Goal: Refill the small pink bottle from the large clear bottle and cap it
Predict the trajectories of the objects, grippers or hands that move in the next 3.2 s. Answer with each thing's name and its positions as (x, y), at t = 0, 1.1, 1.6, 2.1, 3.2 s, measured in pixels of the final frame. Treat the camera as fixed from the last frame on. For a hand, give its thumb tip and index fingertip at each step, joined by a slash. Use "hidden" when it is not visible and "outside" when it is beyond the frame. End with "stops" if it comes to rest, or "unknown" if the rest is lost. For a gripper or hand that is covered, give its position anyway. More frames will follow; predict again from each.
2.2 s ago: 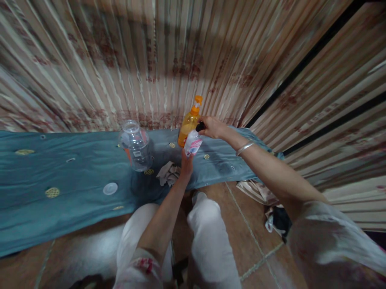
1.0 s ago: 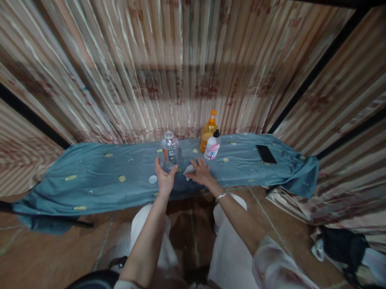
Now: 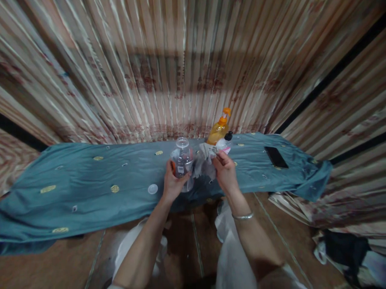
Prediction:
large clear plastic bottle: hidden (199, 178) (207, 188) (205, 177) (203, 171)
crumpled grey-white wiping cloth: (205, 161) (207, 148) (211, 148) (213, 148) hidden
right hand: (207, 156)/(202, 151) (194, 150)/(198, 153) (203, 152)/(203, 152) (204, 146)/(208, 146) (214, 143)/(201, 147)

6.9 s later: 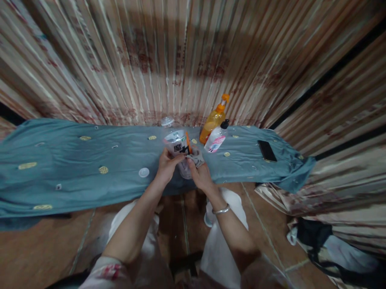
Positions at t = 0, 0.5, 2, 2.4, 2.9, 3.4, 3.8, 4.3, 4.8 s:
large clear plastic bottle: (179, 147) (167, 143) (154, 138) (178, 154) (180, 156) stops
crumpled grey-white wiping cloth: (197, 160) (194, 166) hidden (194, 170) stops
round white bottle cap: (144, 172) (144, 172) (179, 166) (207, 143) (208, 148) stops
left hand: (185, 155)/(175, 149) (176, 148)/(162, 143) (164, 152)/(145, 137) (182, 162)/(174, 145) (183, 164)/(181, 146) stops
right hand: (187, 158)/(184, 150) (191, 160)/(192, 153) (176, 171)/(177, 164) (205, 151)/(204, 141) (211, 156)/(204, 144) (206, 155)/(207, 150) (204, 158)/(204, 143) (204, 156)/(203, 147) (206, 157)/(201, 145)

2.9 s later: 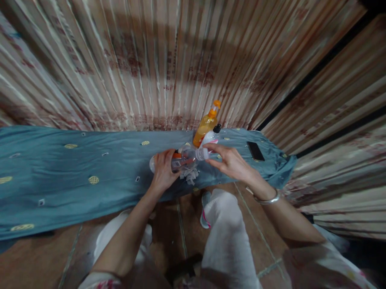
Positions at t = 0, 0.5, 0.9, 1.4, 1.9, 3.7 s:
round white bottle cap: (203, 153) (204, 154) (203, 154) (204, 154) (203, 154) (174, 134)
left hand: (179, 168)/(175, 150) (179, 169)/(177, 151) (179, 169)/(177, 150) (179, 169)/(177, 150) (181, 168)/(177, 151) (181, 165)/(168, 150)
right hand: (206, 160)/(199, 149) (201, 159)/(202, 155) (200, 162)/(198, 147) (200, 160)/(198, 151) (201, 161)/(196, 150) (177, 139)/(176, 134)

